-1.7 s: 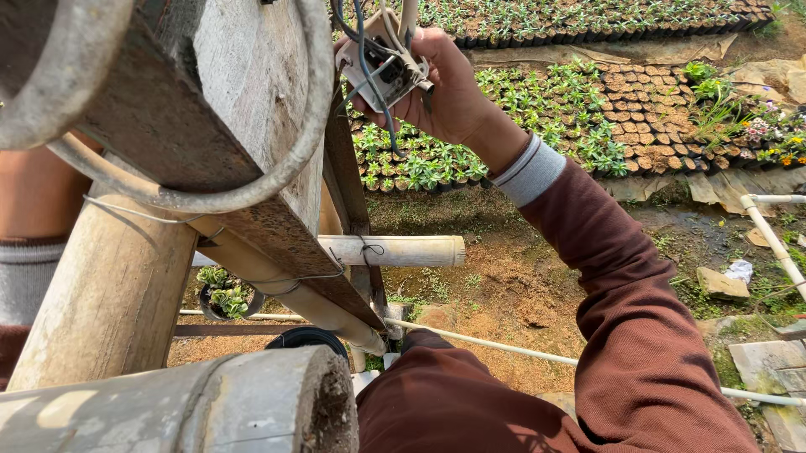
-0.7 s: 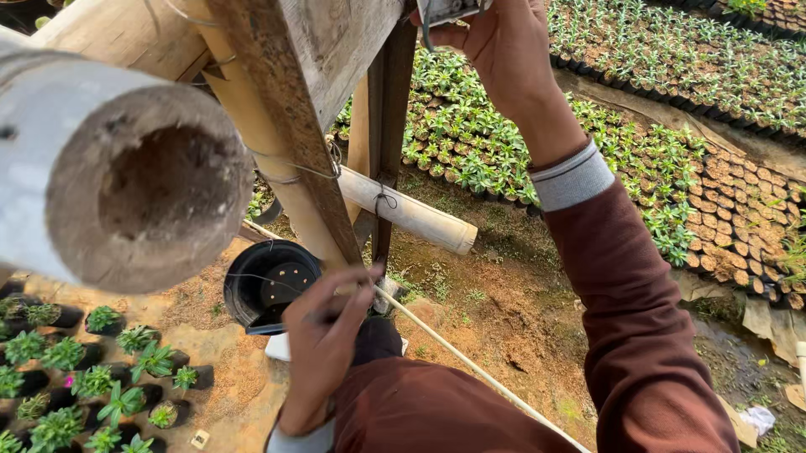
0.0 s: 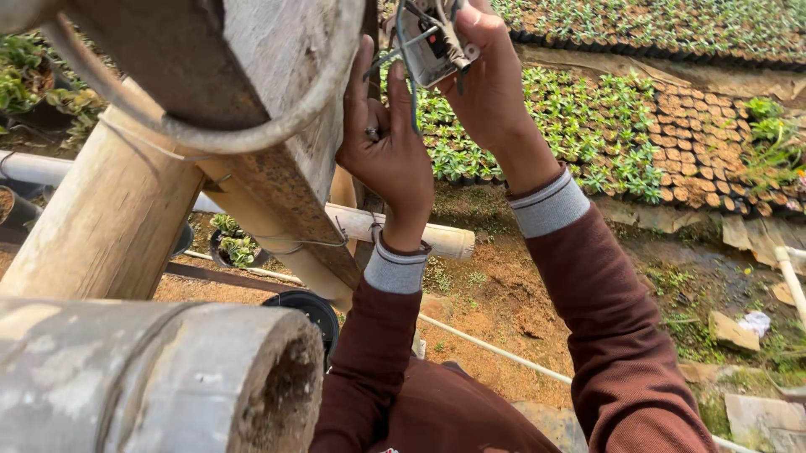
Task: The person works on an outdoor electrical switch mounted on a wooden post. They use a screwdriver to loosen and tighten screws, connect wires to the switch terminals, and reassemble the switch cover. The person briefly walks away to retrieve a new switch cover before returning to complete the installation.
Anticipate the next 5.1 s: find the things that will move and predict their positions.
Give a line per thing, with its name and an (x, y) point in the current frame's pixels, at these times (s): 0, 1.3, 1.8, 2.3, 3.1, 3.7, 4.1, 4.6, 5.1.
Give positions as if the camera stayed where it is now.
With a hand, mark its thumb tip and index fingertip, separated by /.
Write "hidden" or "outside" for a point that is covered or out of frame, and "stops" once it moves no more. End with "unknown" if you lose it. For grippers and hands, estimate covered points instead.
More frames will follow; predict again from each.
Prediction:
white electrical switch box: (432, 44) (438, 52) (432, 54) (437, 48) (433, 46) (419, 58) (415, 50) (428, 53) (436, 49)
gray screwdriver: (373, 131) (363, 137) (358, 130) (393, 114) (379, 125) (372, 120) (370, 121) (371, 117) (380, 105)
bunch of electrical wires: (422, 28) (411, 45) (409, 49) (409, 38) (409, 32) (413, 33) (414, 32) (419, 33) (426, 29)
left hand: (391, 75)/(363, 53) (386, 65)/(375, 49) (381, 62)/(369, 48) (391, 55)/(391, 54) (388, 65)/(379, 53) (381, 63)/(372, 45) (380, 58)/(370, 36) (390, 57)/(381, 41) (395, 56)/(412, 50)
right hand: (471, 18)/(437, 2) (472, 16)/(425, 16) (468, 16)/(430, 21) (469, 9)/(425, 18) outside (466, 24)/(429, 25) (466, 22)/(424, 12) (476, 24)/(437, 13) (481, 18)/outside

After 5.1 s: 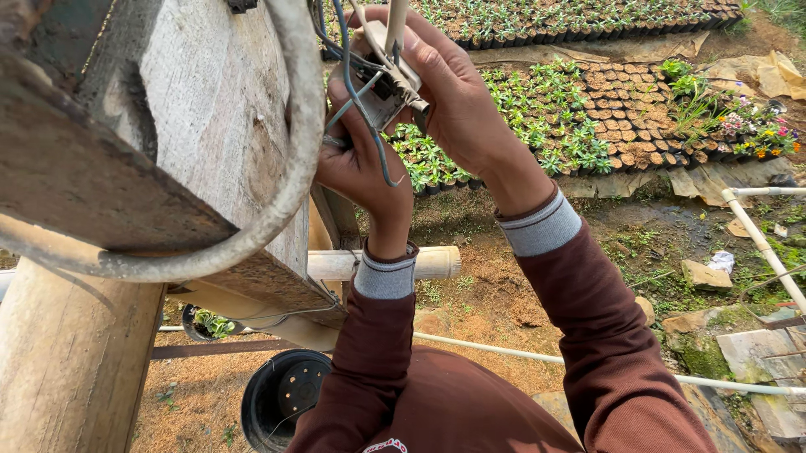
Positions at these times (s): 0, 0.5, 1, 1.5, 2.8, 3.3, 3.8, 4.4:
white electrical switch box: (379, 78) (375, 88) (372, 91) (365, 95) (385, 81) (381, 82) (391, 83) (386, 76)
gray screwdriver: (335, 142) (381, 156) (403, 161) (397, 166) hidden hidden hidden hidden
bunch of electrical wires: (365, 60) (375, 60) (377, 59) (379, 59) (395, 64) (393, 63) (404, 48) (416, 43)
left hand: (340, 93)/(355, 82) (329, 121)/(323, 93) (328, 115)/(360, 117) (319, 113)/(346, 97) (341, 76)/(361, 89) (347, 78)/(362, 92) (343, 82)/(368, 102) (344, 74)/(369, 97)
right hand: (417, 41)/(376, 13) (407, 49)/(371, 24) (409, 32)/(369, 28) (378, 32)/(355, 23) (433, 58)/(402, 23) (390, 108)/(380, 12) (398, 66)/(388, 21) (412, 72)/(426, 43)

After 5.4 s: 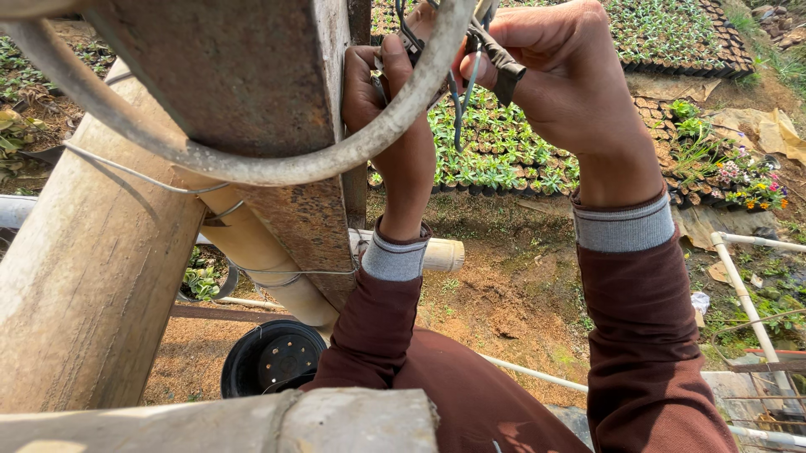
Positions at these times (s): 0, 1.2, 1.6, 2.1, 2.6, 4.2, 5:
white electrical switch box: (431, 44) (415, 59) (407, 58) (399, 61) (393, 60) (378, 54) (373, 55)
gray screwdriver: hidden (410, 143) hidden hidden hidden (403, 121) (407, 127)
bunch of electrical wires: (469, 31) (439, 34) (437, 34) (435, 33) (424, 31) (407, 23) (401, 27)
left hand: (388, 47)/(404, 79) (378, 76)/(388, 58) (403, 78)/(381, 46) (412, 63)/(389, 39) (404, 63)/(378, 39) (371, 69)/(350, 42) (373, 73)/(379, 47)
right hand: (459, 68)/(456, 62) (432, 60)/(437, 47) (431, 62)/(435, 45) (432, 63)/(437, 50) (417, 59)/(433, 44) (407, 50)/(421, 11) (403, 53)/(418, 11)

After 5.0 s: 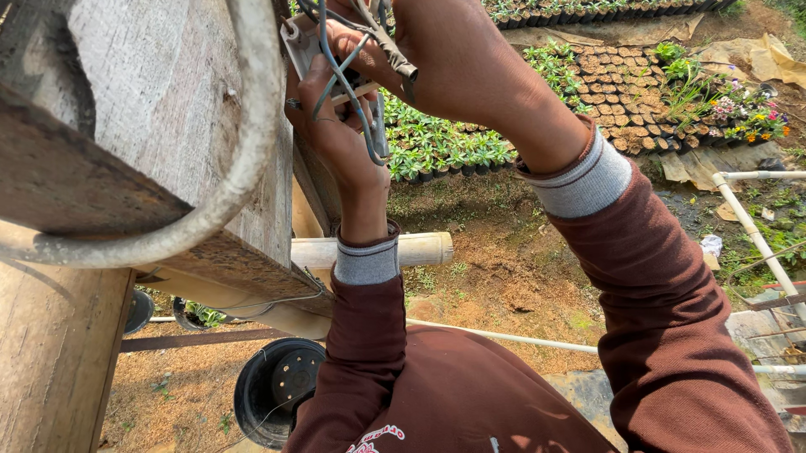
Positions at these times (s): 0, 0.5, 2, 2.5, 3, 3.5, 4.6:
white electrical switch box: (327, 60) (325, 57) (331, 49) (334, 54) (323, 47) (328, 51) (362, 44)
bunch of electrical wires: (348, 28) hidden (333, 24) (325, 21) (321, 16) (342, 15) (318, 61)
left hand: (332, 78)/(335, 50) (315, 68)/(336, 50) (321, 50)/(333, 37) (311, 57)/(335, 45) (303, 59)/(322, 32) (296, 53)/(320, 49) (301, 43)/(315, 8)

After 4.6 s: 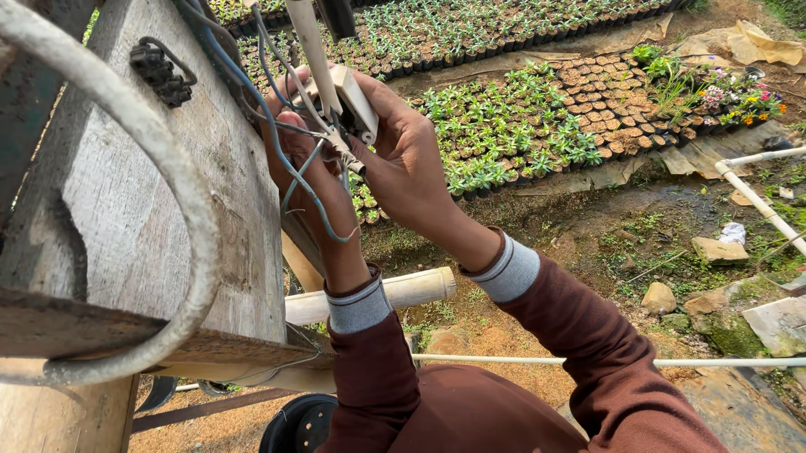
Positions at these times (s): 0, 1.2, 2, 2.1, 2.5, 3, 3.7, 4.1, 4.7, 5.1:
white electrical switch box: (343, 107) (310, 140) (325, 133) (326, 133) (314, 131) (323, 122) (311, 146) (306, 142) (308, 145) (302, 153)
bunch of electrical wires: (305, 128) (252, 192) (261, 186) (260, 184) (254, 184) (269, 157) (288, 132) (295, 128) (313, 121) (317, 116)
left hand: (286, 117)/(296, 83) (263, 155)/(260, 126) (278, 150)/(273, 157) (281, 156)/(279, 160) (276, 148)/(281, 152) (290, 160)/(279, 143) (295, 166)/(269, 135) (311, 155)/(293, 136) (330, 142)/(295, 125) (315, 140)/(300, 133)
right hand: (333, 135)/(337, 67) (299, 178)/(321, 130) (312, 150)/(345, 107) (311, 147)/(345, 105) (295, 152)/(334, 93) (331, 153)/(321, 95) (339, 142)/(311, 130) (337, 149)/(311, 115) (314, 145)/(315, 120) (315, 131)/(321, 111)

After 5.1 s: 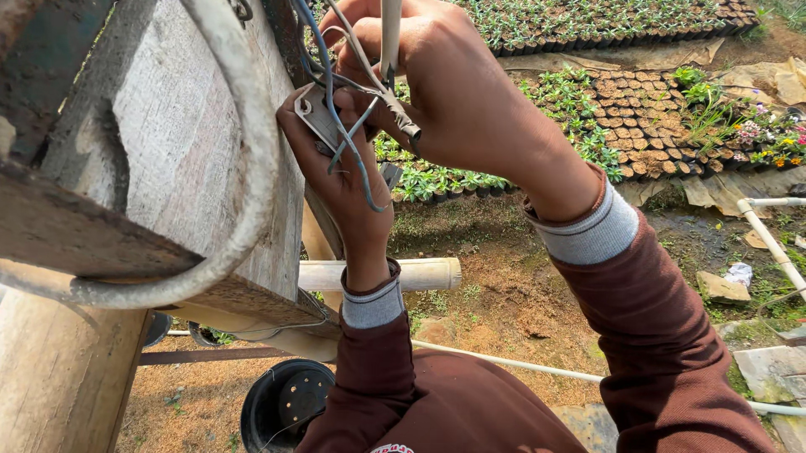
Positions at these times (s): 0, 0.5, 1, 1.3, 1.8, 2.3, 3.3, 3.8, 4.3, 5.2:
white electrical switch box: (330, 118) (322, 116) (317, 112) (324, 103) (314, 105) (324, 107) (339, 108) (337, 106) (345, 105) (338, 108)
gray screwdriver: (388, 176) (384, 176) (377, 165) (379, 160) (381, 164) (378, 170) (423, 216) (407, 179) (415, 171) (405, 171)
left hand: (345, 107)/(330, 98) (338, 106)/(329, 100) (334, 115)/(310, 91) (344, 116)/(307, 81) (329, 112)/(318, 83) (333, 110)/(335, 89) (332, 127)/(338, 122) (347, 132)/(318, 86) (379, 129)/(330, 75) (372, 134)/(326, 81)
right hand: (348, 98)/(358, 77) (342, 96)/(358, 77) (342, 98)/(352, 75) (348, 98)/(363, 74) (339, 97)/(348, 75) (335, 94)/(351, 86) (418, 229)/(412, 197) (429, 221)/(415, 173) (433, 204)/(420, 163) (422, 206)/(405, 163)

